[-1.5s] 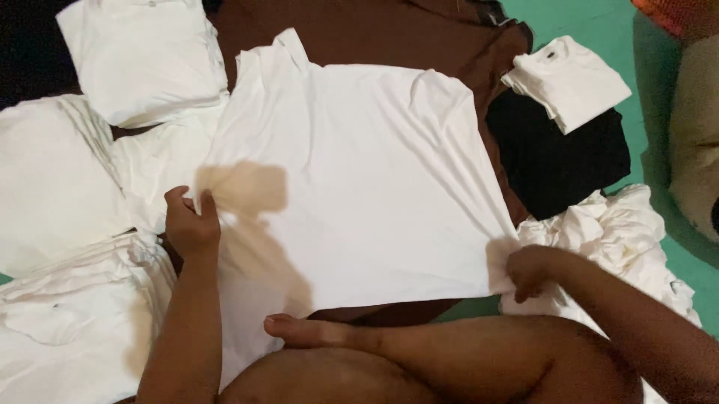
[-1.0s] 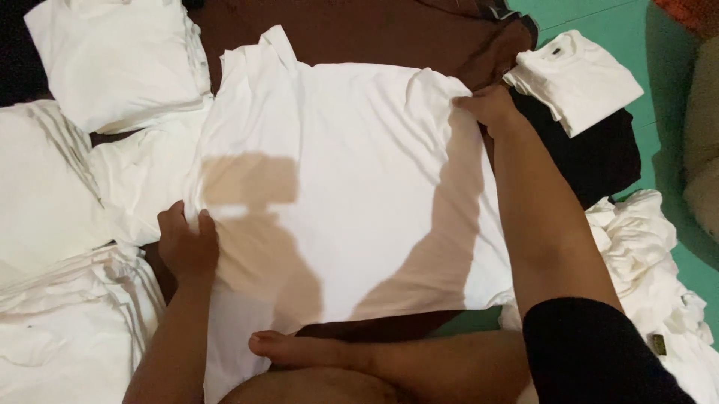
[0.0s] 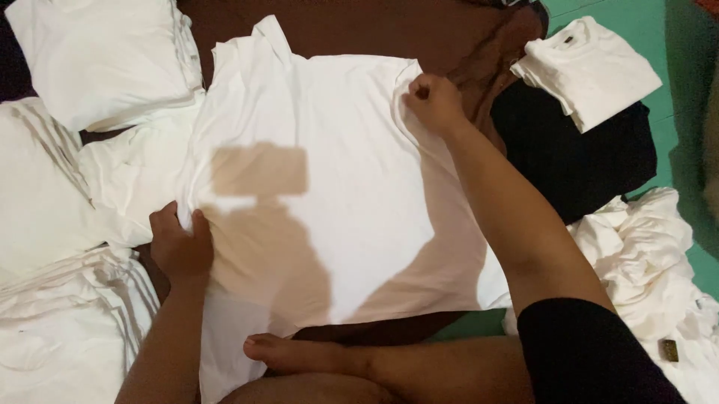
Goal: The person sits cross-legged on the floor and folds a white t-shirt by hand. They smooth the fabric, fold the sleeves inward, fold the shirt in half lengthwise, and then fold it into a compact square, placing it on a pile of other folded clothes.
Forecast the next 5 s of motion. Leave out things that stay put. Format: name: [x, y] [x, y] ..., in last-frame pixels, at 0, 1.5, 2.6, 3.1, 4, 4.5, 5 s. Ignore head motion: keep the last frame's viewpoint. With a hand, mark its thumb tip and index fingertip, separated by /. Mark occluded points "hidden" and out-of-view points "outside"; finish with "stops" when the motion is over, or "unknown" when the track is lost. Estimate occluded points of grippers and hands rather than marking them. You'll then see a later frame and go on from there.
white t-shirt with black and yellow hem tag: [335, 196] [347, 189] [349, 188] [351, 186] [352, 183] [352, 184] [342, 193]
right hand: [409, 92]/[414, 92] [504, 164]/[508, 171] [511, 92]/[513, 102] [534, 63]/[537, 58] [512, 44]/[513, 48] [530, 68]/[529, 60] [515, 213]/[521, 218]

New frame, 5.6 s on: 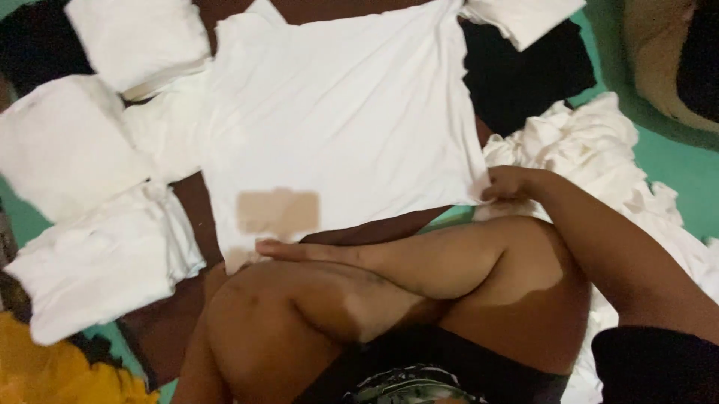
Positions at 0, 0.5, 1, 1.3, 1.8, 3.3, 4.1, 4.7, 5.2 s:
white t-shirt with black and yellow hem tag: [337, 129] [343, 133] [341, 138] [335, 119] [344, 103] [345, 93] [342, 90] [341, 99] [328, 96]
left hand: [253, 260]/[226, 262] [230, 280]/[223, 286] [203, 247]/[198, 259] [187, 150]/[190, 153] [211, 100]/[212, 103] [259, 104]/[254, 83] [262, 107]/[244, 70] [235, 77]/[221, 72] [217, 88]/[225, 79]
right hand: [483, 196]/[481, 192] [507, 222]/[509, 214] [500, 194]/[510, 202] [509, 131]/[504, 141] [496, 98]/[491, 101] [455, 80]/[455, 63] [399, 108]/[396, 102] [251, 102]/[248, 87] [248, 94]/[241, 61]

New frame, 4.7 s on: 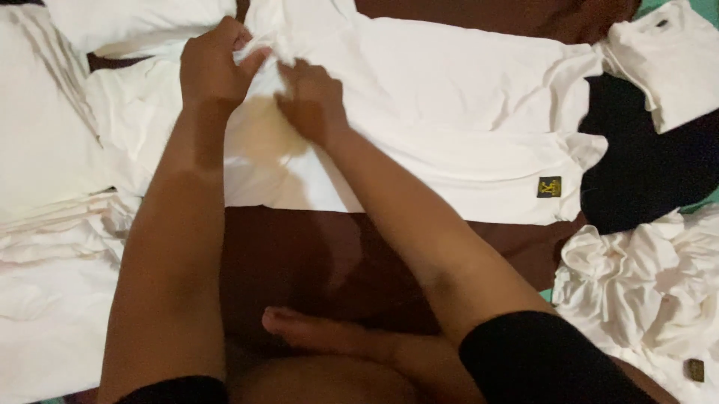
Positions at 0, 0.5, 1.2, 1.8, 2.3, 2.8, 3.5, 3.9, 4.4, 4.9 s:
white t-shirt with black and yellow hem tag: [404, 121] [395, 120] [397, 118] [402, 117] [414, 119] [405, 157] [396, 201] [391, 201] [390, 198] [382, 196]
left hand: [268, 57]/[249, 44] [241, 72]/[254, 60] [225, 153]/[228, 143] [230, 162]/[200, 166] [237, 155]/[209, 156] [201, 205]/[196, 204] [209, 258]/[206, 272] [208, 259]/[205, 270] [214, 256]/[194, 253] [212, 256]/[194, 254]
right hand: [281, 95]/[280, 70] [282, 88]/[283, 37] [294, 165]/[292, 162] [553, 215]/[558, 208] [557, 203]/[568, 209] [569, 244]/[570, 245] [543, 282]/[573, 294] [584, 279]/[585, 263] [560, 248]/[575, 236] [532, 279]/[549, 260]

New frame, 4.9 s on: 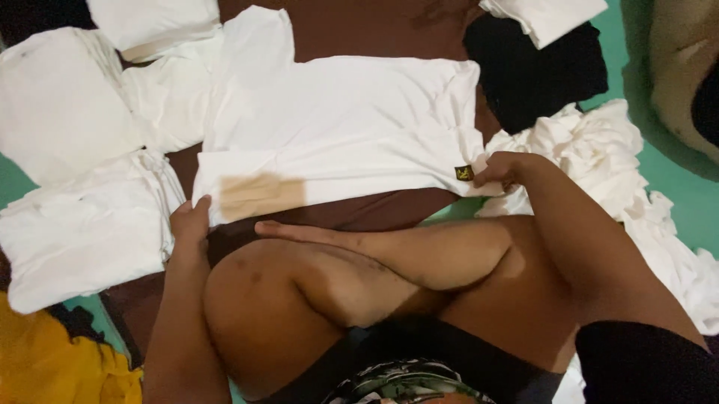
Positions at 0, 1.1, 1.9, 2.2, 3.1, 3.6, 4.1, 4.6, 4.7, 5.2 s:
white t-shirt with black and yellow hem tag: [339, 135] [341, 146] [345, 146] [346, 146] [363, 148] [367, 146] [362, 147] [362, 143] [361, 143] [343, 155]
left hand: [216, 196]/[203, 203] [275, 178]/[268, 158] [291, 175]/[285, 166] [258, 181]/[251, 169] [253, 57]/[263, 25] [261, 54]/[256, 36] [254, 64]/[256, 50] [269, 54]/[258, 22] [262, 50]/[259, 37] [213, 128]/[207, 107]
right hand: [472, 185]/[489, 175] [461, 156]/[454, 135] [489, 156]/[488, 151] [491, 157]/[489, 148] [474, 97]/[475, 77] [479, 80]/[479, 69] [482, 91]/[478, 88] [479, 83]/[479, 83] [479, 84]/[480, 85] [492, 122]/[484, 111]

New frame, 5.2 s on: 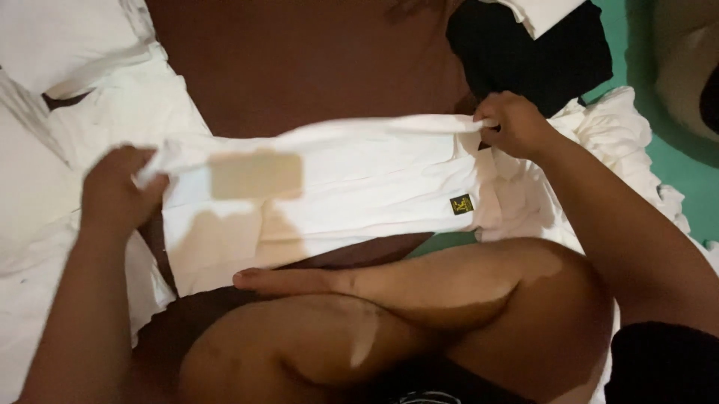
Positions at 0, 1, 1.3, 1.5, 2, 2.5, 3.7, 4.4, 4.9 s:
white t-shirt with black and yellow hem tag: [320, 191] [317, 200] [324, 195] [316, 200] [316, 199] [319, 203] [324, 201] [324, 203] [332, 202]
left hand: [163, 178]/[153, 154] [183, 187]/[160, 194] [169, 171]/[157, 176] [175, 200]/[159, 189] [185, 229]/[183, 224] [157, 188]/[159, 193] [176, 190]/[171, 188] [172, 175]/[160, 180] [202, 210]/[179, 189]
right hand: [485, 133]/[475, 121] [224, 258]/[196, 225] [221, 251]/[211, 236] [217, 254]/[207, 240] [215, 236]/[211, 225] [229, 164]/[224, 157] [244, 180]/[237, 164] [247, 179]/[240, 164] [336, 195]/[327, 162]

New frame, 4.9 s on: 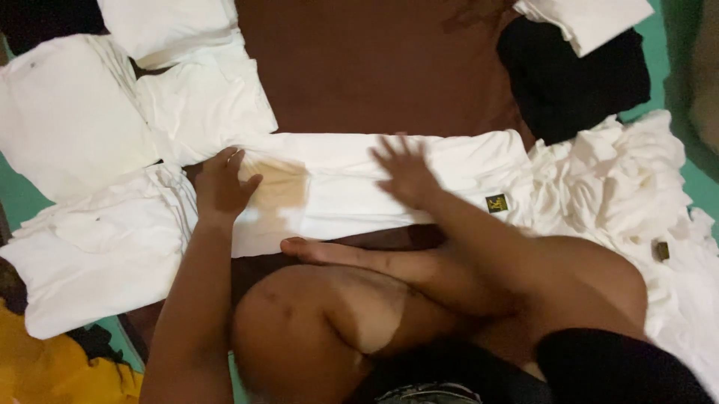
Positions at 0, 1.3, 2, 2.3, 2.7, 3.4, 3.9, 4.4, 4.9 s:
white t-shirt with black and yellow hem tag: [376, 185] [398, 188] [387, 186] [383, 185] [390, 183] [387, 185] [392, 185] [400, 187] [393, 187]
left hand: [259, 177]/[242, 156] [526, 227]/[521, 215] [475, 201]/[470, 209] [485, 209]/[474, 218] [484, 207]/[474, 216] [487, 208]/[478, 216] [506, 213]/[495, 211] [510, 210]/[510, 193] [539, 201]/[535, 198]
right hand: [381, 180]/[377, 148] [508, 147]/[511, 143] [512, 128]/[517, 126] [530, 123]/[528, 129] [517, 171]/[519, 177] [504, 156]/[513, 149] [522, 151]/[527, 153] [519, 135]/[540, 122] [540, 128]/[541, 125]

